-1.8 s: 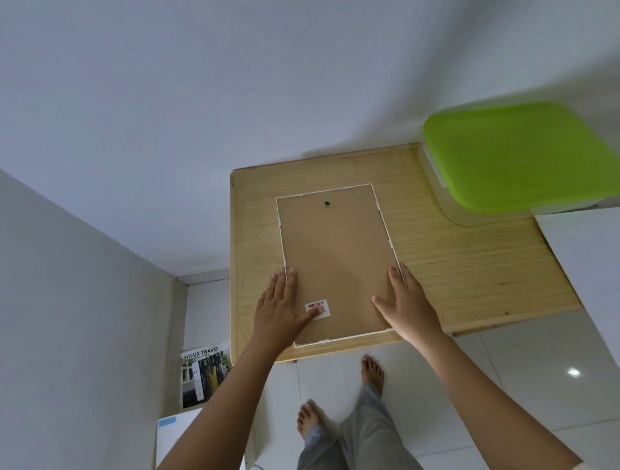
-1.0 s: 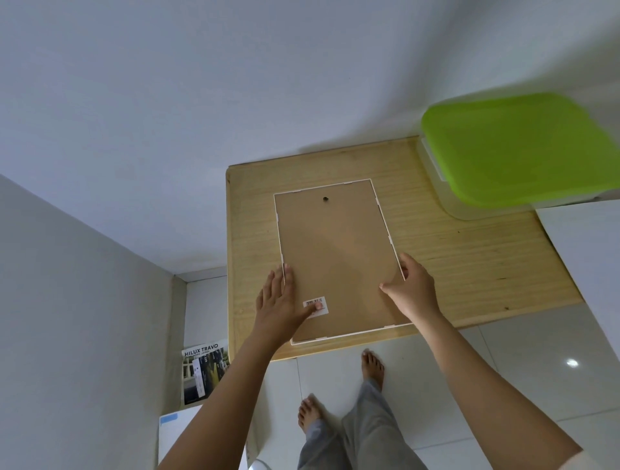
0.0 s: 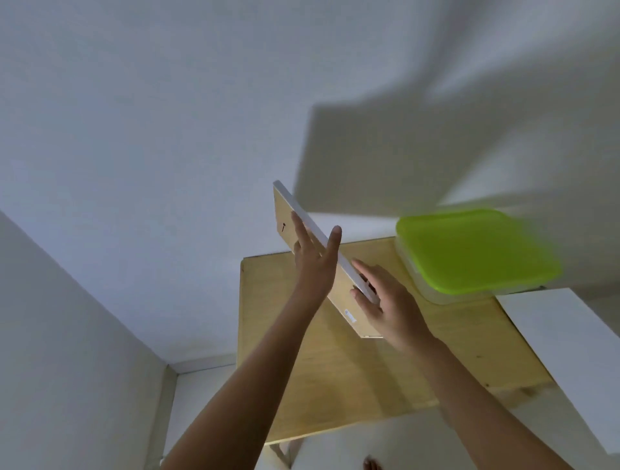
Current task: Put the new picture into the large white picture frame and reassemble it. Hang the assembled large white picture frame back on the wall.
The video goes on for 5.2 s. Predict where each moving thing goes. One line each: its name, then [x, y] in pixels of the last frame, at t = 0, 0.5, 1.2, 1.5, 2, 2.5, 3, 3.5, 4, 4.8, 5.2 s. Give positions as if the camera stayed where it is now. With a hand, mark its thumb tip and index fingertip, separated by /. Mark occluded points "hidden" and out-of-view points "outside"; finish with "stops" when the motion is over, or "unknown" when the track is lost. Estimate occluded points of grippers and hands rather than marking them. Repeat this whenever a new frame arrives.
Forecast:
large white picture frame: [327, 266] [297, 255] [310, 276] [352, 174] outside outside outside outside outside stops
left hand: [344, 225]/[294, 205] [291, 243]/[255, 225] [246, 247]/[240, 228] [284, 145]/[273, 119] outside outside outside outside outside outside outside
right hand: [353, 287]/[353, 260] [318, 302]/[315, 277] [356, 266]/[353, 249] [410, 166]/[424, 136] outside outside outside outside outside outside outside

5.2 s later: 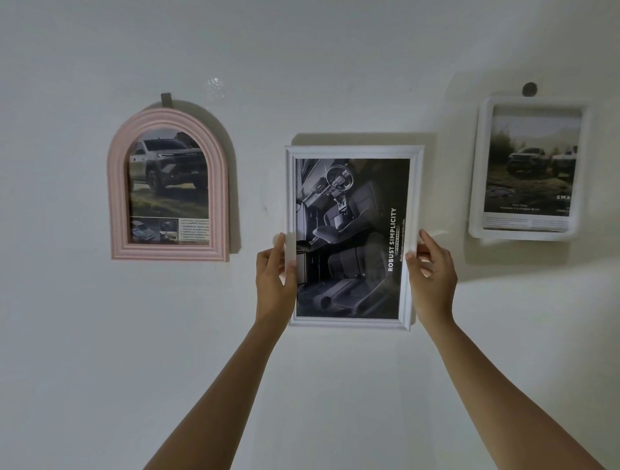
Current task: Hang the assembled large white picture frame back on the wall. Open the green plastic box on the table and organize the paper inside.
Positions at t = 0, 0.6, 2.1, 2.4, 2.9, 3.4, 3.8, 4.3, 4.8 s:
large white picture frame: [351, 240] [350, 239] [354, 307] [354, 307] [354, 307] hidden hidden hidden hidden
left hand: [292, 257]/[279, 231] [291, 256]/[279, 232] outside outside outside outside outside outside outside
right hand: [410, 252]/[421, 231] [409, 253]/[416, 236] outside outside outside outside outside outside outside

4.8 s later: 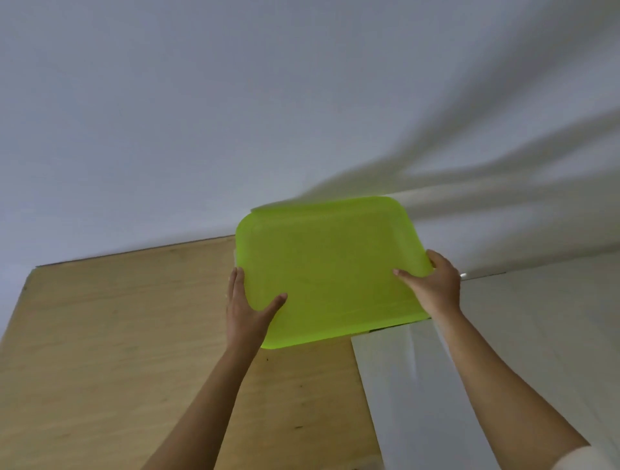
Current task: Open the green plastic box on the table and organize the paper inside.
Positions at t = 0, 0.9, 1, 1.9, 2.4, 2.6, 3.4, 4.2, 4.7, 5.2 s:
green plastic box lid: [334, 268] [327, 257] [313, 261] [76, 368] [112, 378] [111, 382] [119, 371] stops
stack of white paper sheets: [426, 402] [426, 402] [426, 402] [426, 402] [426, 402] [426, 402] [426, 402] [440, 452] [433, 444] [425, 429]
left hand: [284, 294]/[238, 267] [270, 294]/[219, 260] [256, 302]/[201, 267] outside [40, 434]/outside [35, 426]/outside [405, 403]/[395, 364] [406, 400]/[381, 353] [399, 411]/[387, 364] [397, 420]/[414, 402]
right hand: [393, 273]/[410, 267] [388, 265]/[415, 246] [374, 267]/[402, 247] [142, 355]/[184, 320] [177, 375]/[215, 339] [181, 371]/[213, 333] [505, 426]/[513, 398] [485, 418]/[482, 391] [481, 417]/[477, 393] [480, 396]/[476, 380]

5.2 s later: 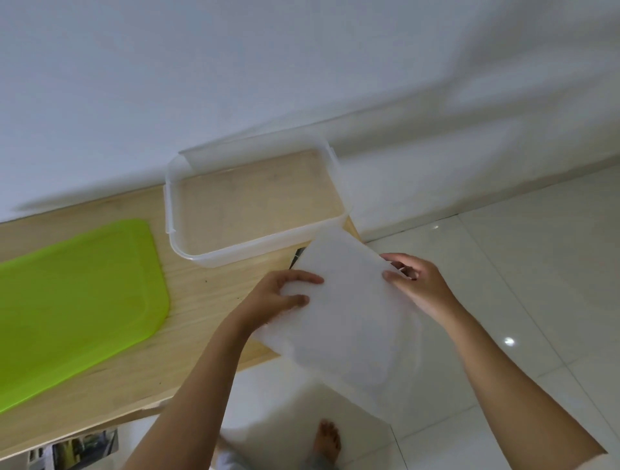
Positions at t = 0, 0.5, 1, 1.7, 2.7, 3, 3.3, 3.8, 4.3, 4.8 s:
green plastic box lid: [63, 305] [63, 305] [63, 305] [63, 305] [63, 305] [63, 305] [63, 305] [53, 315] [77, 224] [255, 188]
stack of white paper sheets: [347, 315] [270, 206] [270, 192] [265, 205] [264, 205] [271, 203] [271, 203] [271, 203] [271, 203] hidden
left hand: [308, 297]/[321, 280] [193, 209]/[193, 182] [213, 196]/[211, 180] [224, 207]/[202, 190] [228, 206]/[202, 196] [156, 185]/[137, 170] outside outside outside [199, 202]/[156, 192]
right hand: [384, 274]/[378, 260] [339, 154]/[339, 139] [315, 157]/[320, 138] [298, 184]/[304, 165] [294, 187]/[304, 165] [212, 168]/[220, 141] [96, 256]/[109, 220] [105, 292]/[142, 259] [139, 207]/[181, 178] [301, 178]/[337, 161]

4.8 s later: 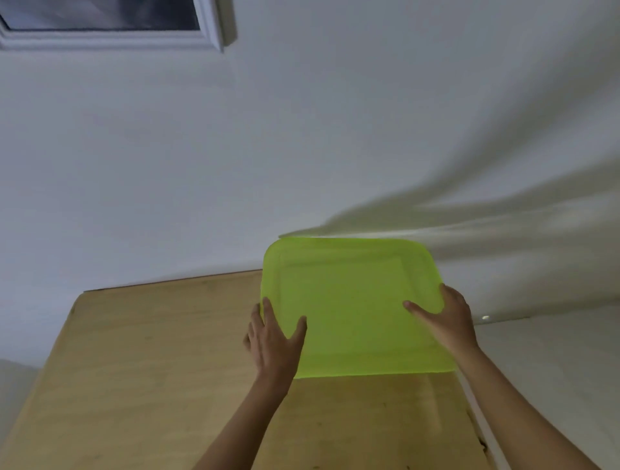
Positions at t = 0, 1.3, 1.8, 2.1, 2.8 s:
right hand: [404, 304]/[439, 286] [414, 292]/[431, 274] [427, 289]/[432, 275] [434, 286]/[433, 278] [434, 284]/[433, 273]

